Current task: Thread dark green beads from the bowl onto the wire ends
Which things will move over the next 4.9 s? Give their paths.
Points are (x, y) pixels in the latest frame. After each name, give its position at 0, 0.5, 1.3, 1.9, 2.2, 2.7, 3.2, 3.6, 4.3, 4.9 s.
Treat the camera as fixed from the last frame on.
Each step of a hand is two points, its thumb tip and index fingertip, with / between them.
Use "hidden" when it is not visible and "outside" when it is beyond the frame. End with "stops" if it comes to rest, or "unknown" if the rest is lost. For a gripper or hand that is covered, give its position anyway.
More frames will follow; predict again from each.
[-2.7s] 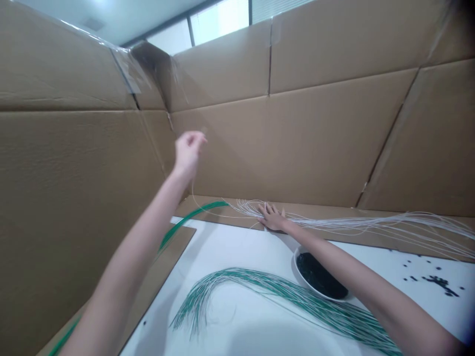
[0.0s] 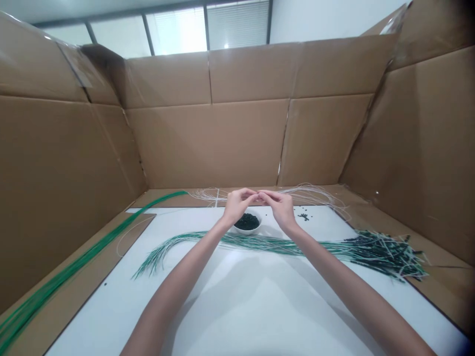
left hand: (259, 195)/(259, 196) (254, 203)/(252, 203) (245, 207)/(245, 210) (241, 205)/(240, 207) (240, 204)/(240, 208) (235, 204)/(236, 206) (232, 213)/(233, 216) (237, 215)/(238, 217) (240, 220)/(241, 220) (240, 220)/(241, 220)
right hand: (261, 193)/(258, 192) (258, 199)/(256, 201) (248, 204)/(248, 207) (247, 202)/(247, 206) (248, 202)/(245, 205) (243, 225)/(241, 228) (248, 220)/(244, 222) stops

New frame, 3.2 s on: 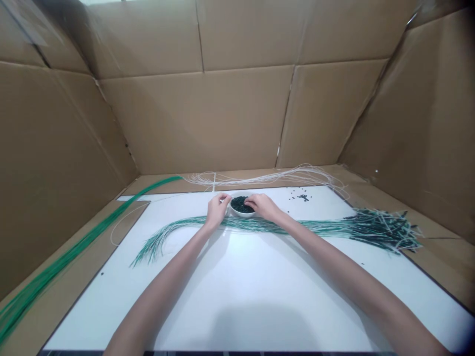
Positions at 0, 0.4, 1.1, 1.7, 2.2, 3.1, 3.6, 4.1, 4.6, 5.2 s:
left hand: (231, 197)/(232, 200) (236, 199)/(237, 201) (240, 204)/(241, 204) stops

